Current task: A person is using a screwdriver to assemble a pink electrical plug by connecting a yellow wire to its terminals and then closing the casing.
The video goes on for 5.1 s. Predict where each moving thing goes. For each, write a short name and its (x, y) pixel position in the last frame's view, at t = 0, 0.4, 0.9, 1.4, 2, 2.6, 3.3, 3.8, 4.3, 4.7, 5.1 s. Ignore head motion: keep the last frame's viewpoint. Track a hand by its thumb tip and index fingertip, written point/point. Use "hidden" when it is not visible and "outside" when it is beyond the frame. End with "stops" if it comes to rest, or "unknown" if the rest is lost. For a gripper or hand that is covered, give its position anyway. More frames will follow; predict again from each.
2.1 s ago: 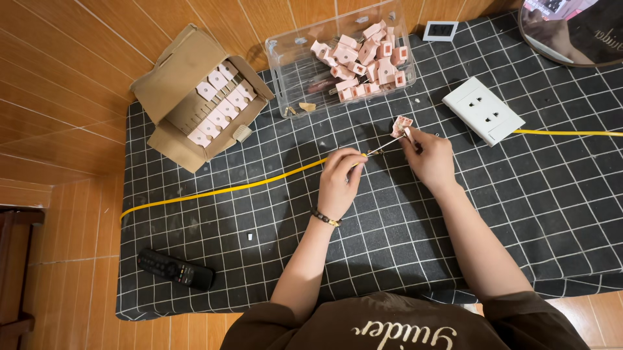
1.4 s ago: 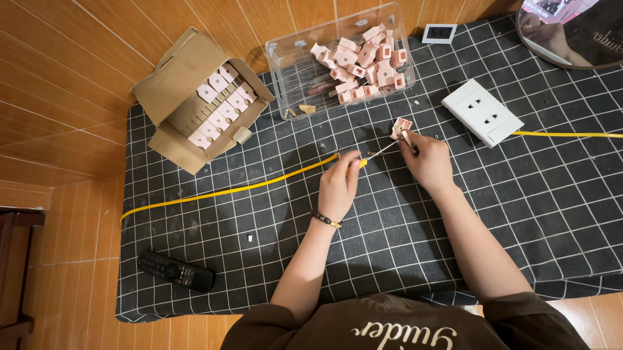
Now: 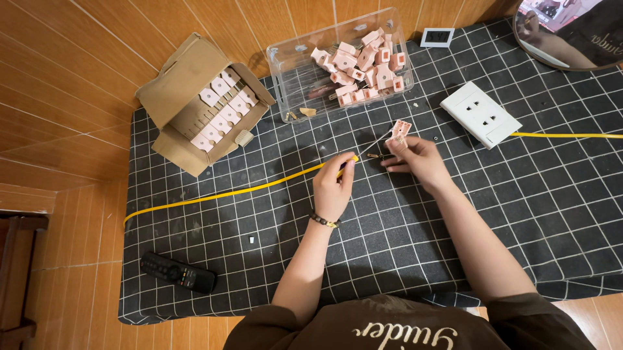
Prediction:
yellow and blue screwdriver: (352, 160) (346, 170) (353, 173) (356, 177) (356, 183) (358, 185) (357, 185) (324, 163) (342, 169) stops
pink plug body with metal prongs: (395, 144) (389, 150) (386, 157) (387, 160) (381, 174) (382, 177) (381, 179) (388, 157) (397, 143) stops
left hand: (351, 160)/(354, 153) (362, 163)/(358, 155) (363, 169)/(366, 156) (357, 166)/(367, 161) (363, 170)/(371, 168) (365, 170)/(374, 170) (364, 168)/(374, 168) (340, 157)/(324, 141) (355, 168)/(352, 155) (354, 170)/(352, 160) (350, 163)/(350, 158)
right hand: (390, 139)/(386, 144) (383, 146)/(378, 149) (382, 152)/(373, 152) (382, 156)/(376, 159) (374, 168)/(374, 181) (372, 179)/(372, 184) (373, 184)/(375, 191) (381, 153)/(377, 160) (391, 141)/(386, 142) (390, 142)/(386, 143) (387, 146)/(387, 141)

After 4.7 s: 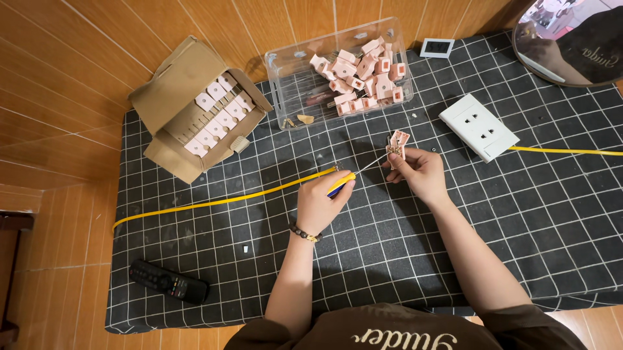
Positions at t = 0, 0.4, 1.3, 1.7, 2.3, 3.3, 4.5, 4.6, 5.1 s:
yellow and blue screwdriver: (344, 182) (344, 177) (356, 173) (356, 176) (358, 172) (367, 222) stops
pink plug body with metal prongs: (395, 153) (394, 152) (393, 152) (394, 150) (394, 149) (382, 158) (382, 164) stops
pink plug cover half: (399, 139) (399, 139) (399, 139) (399, 139) (399, 139) (364, 162) (370, 175) stops
left hand: (354, 180)/(352, 170) (349, 174)/(349, 168) (352, 173)/(357, 163) (352, 174)/(353, 160) (354, 178)/(357, 169) (375, 196)/(371, 190) (372, 183)/(360, 160) (378, 189)/(362, 160) (373, 184)/(365, 165)
right hand: (389, 153)/(386, 153) (386, 156)/(386, 151) (386, 155)/(385, 158) (387, 155)/(386, 158) (390, 155)/(391, 161) (374, 163)/(376, 162) (377, 161)/(370, 163) stops

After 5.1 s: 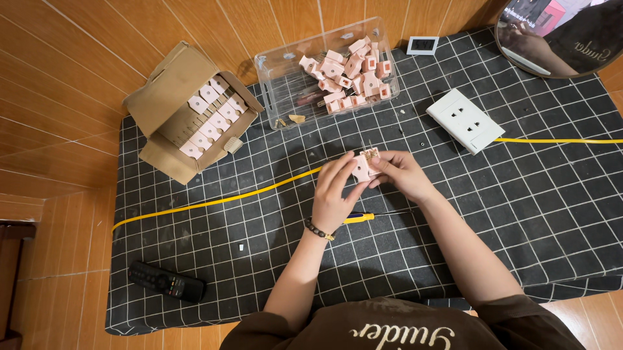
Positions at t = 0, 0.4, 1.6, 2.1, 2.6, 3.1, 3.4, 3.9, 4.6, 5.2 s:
pink plug body with metal prongs: (372, 159) (366, 167) (363, 175) (365, 176) (366, 176) (358, 171) (355, 170) (357, 171) (360, 172) (363, 176)
left hand: (366, 180)/(357, 161) (367, 180)/(361, 161) (360, 170)/(356, 168) (359, 173)/(356, 169) (360, 173)/(358, 168) (350, 165)/(351, 163) (351, 166)/(351, 164) (350, 166)/(350, 164) (353, 167)/(352, 165) (354, 170)/(356, 168)
right hand: (369, 157)/(360, 159) (375, 152)/(356, 164) (392, 143)/(386, 131) (381, 155)/(381, 144) (375, 150)/(377, 146) (361, 171)/(360, 167) (359, 173)/(358, 167) (365, 163)/(366, 148) (424, 140)/(425, 137) (369, 164)/(364, 167)

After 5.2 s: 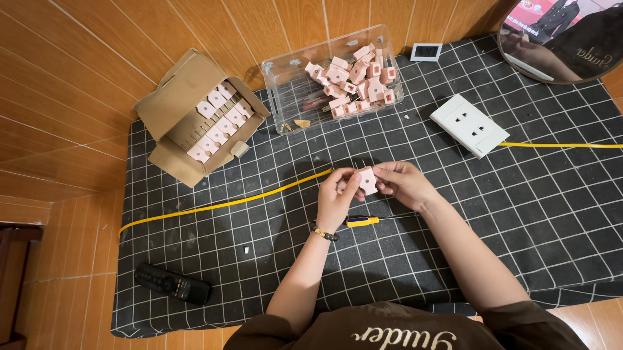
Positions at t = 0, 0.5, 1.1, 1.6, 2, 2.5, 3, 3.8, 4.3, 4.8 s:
yellow and blue screwdriver: (366, 221) (366, 221) (366, 221) (368, 214) (343, 182) (351, 187) (350, 186) (356, 180) stops
pink plug body with metal prongs: (367, 180) (366, 180) (365, 179) (421, 137) (413, 138) (401, 144) (397, 147) stops
pink plug cover half: (367, 181) (366, 181) (365, 180) (421, 138) (413, 139) (400, 145) (395, 148) stops
left hand: (358, 174)/(360, 172) (357, 172)/(359, 169) (360, 172)/(360, 169) (364, 219)/(374, 208) (354, 181)/(350, 170) (359, 184)/(357, 176) (358, 180)/(355, 174) (356, 172)/(358, 166) (350, 171)/(353, 160) (354, 174)/(352, 160)
right hand: (373, 168)/(368, 171) (375, 161)/(360, 174) (363, 190)/(358, 179) (413, 140)/(411, 134) (403, 145)/(405, 137) (393, 152)/(396, 142) (388, 154)/(400, 145) stops

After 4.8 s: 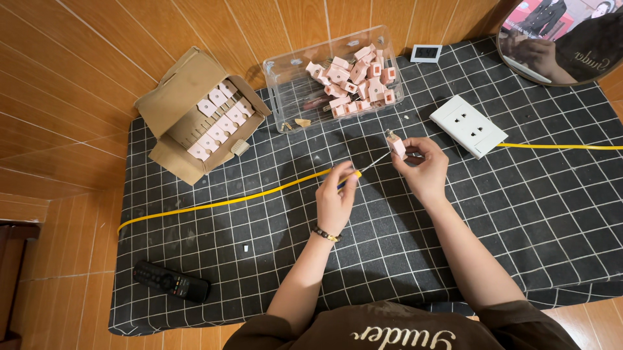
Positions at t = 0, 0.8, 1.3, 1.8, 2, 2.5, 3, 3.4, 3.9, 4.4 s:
yellow and blue screwdriver: (353, 177) (351, 178) (355, 178) (356, 178) (356, 184) (360, 183) (359, 193) (372, 180) (363, 190) (354, 199)
pink plug body with metal prongs: (396, 146) (397, 146) (395, 145) (398, 145) (402, 143) (399, 147) (391, 154) (407, 141) (362, 173) (192, 132)
pink plug cover half: (395, 147) (396, 147) (394, 146) (397, 146) (401, 144) (398, 148) (390, 155) (407, 142) (362, 173) (192, 132)
left hand: (354, 174)/(353, 161) (356, 175)/(357, 163) (344, 172)/(337, 153) (359, 177)/(357, 161) (368, 181)/(364, 175) (366, 181)/(369, 168) (370, 189)/(374, 176) (375, 185)/(373, 171) (364, 178)/(356, 163) (203, 119)/(189, 116)
right hand: (389, 153)/(402, 143) (390, 154)/(404, 144) (390, 154)/(403, 144) (391, 154)/(405, 144) (395, 152)/(409, 142) (395, 157)/(406, 144) (388, 163)/(394, 151) (404, 150)/(414, 139) (356, 183)/(360, 167) (347, 197)/(342, 188)

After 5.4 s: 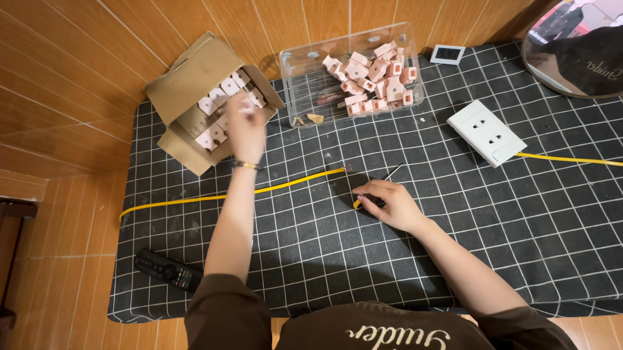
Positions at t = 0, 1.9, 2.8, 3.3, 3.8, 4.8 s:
yellow and blue screwdriver: (359, 202) (359, 202) (359, 202) (359, 202) (359, 202) (351, 184)
pink two-prong plug: hidden (402, 156) (396, 156) (397, 157) (402, 155) (414, 153)
left hand: (255, 102)/(243, 85) (296, 306)/(301, 296) unknown
right hand: (357, 196)/(351, 193) (408, 156)/(395, 141) (402, 153)/(391, 141) (404, 154)/(392, 142) (411, 151)/(394, 144) (428, 149)/(405, 138)

